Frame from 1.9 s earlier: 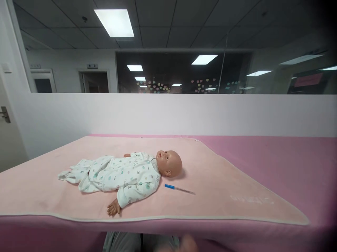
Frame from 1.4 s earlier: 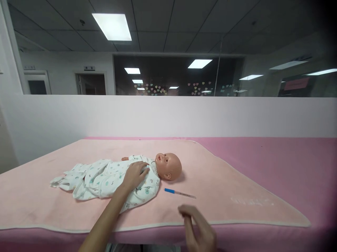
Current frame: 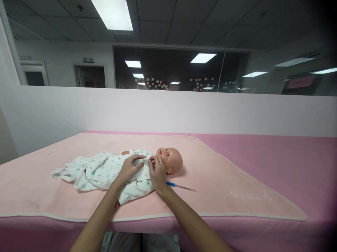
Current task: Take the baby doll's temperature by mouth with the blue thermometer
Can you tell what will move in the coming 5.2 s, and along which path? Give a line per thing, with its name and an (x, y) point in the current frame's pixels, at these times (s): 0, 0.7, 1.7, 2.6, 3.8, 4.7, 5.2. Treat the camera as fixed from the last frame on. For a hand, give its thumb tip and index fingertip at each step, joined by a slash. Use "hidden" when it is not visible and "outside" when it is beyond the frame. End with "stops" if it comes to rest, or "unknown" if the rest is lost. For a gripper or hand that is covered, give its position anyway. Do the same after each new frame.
left hand: (142, 163)/(146, 158) (132, 163)/(133, 161) (131, 162)/(131, 164) (131, 162)/(131, 163) (133, 163)/(136, 160) (132, 160)/(133, 161) (131, 164)/(134, 163)

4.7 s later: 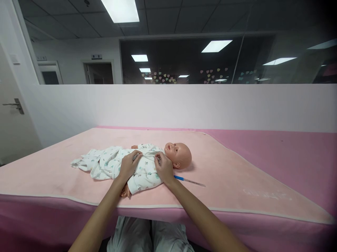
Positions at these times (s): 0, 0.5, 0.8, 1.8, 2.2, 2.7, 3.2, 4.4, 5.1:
left hand: (141, 154)/(142, 155) (141, 158)/(143, 156) (141, 157)/(143, 152) (143, 156)/(145, 154) (140, 158)/(140, 157) (128, 160)/(131, 160) (129, 161)/(131, 161) (129, 160)/(131, 159) (110, 161)/(115, 159)
right hand: (156, 157)/(155, 158) (157, 158)/(155, 158) (157, 158)/(155, 158) (151, 164)/(149, 164) (158, 157)/(156, 159) (157, 157)/(156, 158) (156, 157)/(155, 158) (157, 160)/(157, 162) (192, 172)/(190, 171)

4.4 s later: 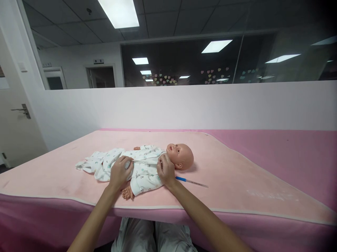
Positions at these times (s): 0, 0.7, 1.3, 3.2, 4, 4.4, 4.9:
blue-capped thermometer: (191, 182) (191, 182) (198, 181) hidden hidden hidden hidden
left hand: (132, 162)/(134, 161) (113, 163)/(118, 161) (158, 154)/(157, 155) (156, 149)/(151, 155) (154, 149)/(150, 152) stops
right hand: (159, 161)/(159, 164) (195, 173)/(192, 172) (212, 183)/(210, 188) (198, 143)/(197, 143) (193, 140)/(189, 143) (191, 140)/(189, 139) (185, 143)/(180, 145)

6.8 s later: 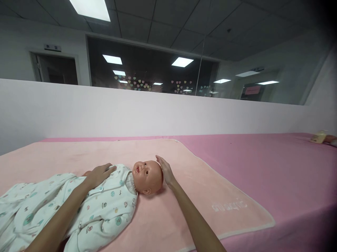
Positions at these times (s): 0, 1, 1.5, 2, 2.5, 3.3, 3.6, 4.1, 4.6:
blue-capped thermometer: hidden hidden hidden hidden hidden hidden (125, 151) (114, 168) (112, 174)
left hand: (116, 167)/(115, 171) (116, 167)/(115, 170) (116, 166)/(115, 170) (116, 166)/(115, 169) (117, 180)/(123, 172) (112, 164)/(116, 164) (96, 163)/(111, 163) (95, 166)/(100, 166) (90, 178)/(95, 174)

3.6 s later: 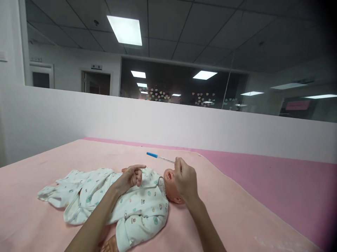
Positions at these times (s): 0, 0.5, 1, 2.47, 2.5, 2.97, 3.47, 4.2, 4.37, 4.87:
blue-capped thermometer: (162, 158) (150, 172) (149, 178) (150, 177) (150, 177) (195, 214) (189, 229) (188, 229) (202, 236) (177, 225)
left hand: (136, 165)/(145, 167) (136, 167)/(137, 168) (132, 177)/(134, 175) (143, 176)/(146, 174) (144, 177)/(146, 174) (148, 173)/(149, 169) (156, 185)/(158, 183) (152, 178)/(152, 177) stops
right hand: (176, 160)/(179, 173) (166, 171)/(166, 181) unknown

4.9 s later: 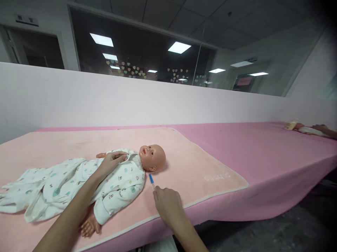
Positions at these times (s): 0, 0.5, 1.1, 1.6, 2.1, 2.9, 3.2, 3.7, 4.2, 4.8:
blue-capped thermometer: (154, 185) (189, 173) (176, 175) (162, 177) stops
left hand: (128, 155)/(129, 154) (128, 155)/(129, 154) (127, 153)/(129, 154) (126, 152)/(128, 152) (129, 155)/(131, 156) (133, 156)/(137, 156) (133, 156)/(137, 157) (131, 158)/(136, 156) (130, 158)/(132, 158) (118, 161)/(121, 161)
right hand: (158, 190)/(157, 194) (192, 176)/(191, 180) (147, 161)/(149, 169) (132, 161)/(129, 162) (137, 166)/(133, 168) (133, 160)/(130, 159) (134, 160)/(132, 162) (133, 159)/(130, 160) (133, 158)/(131, 159) (124, 164)/(122, 160)

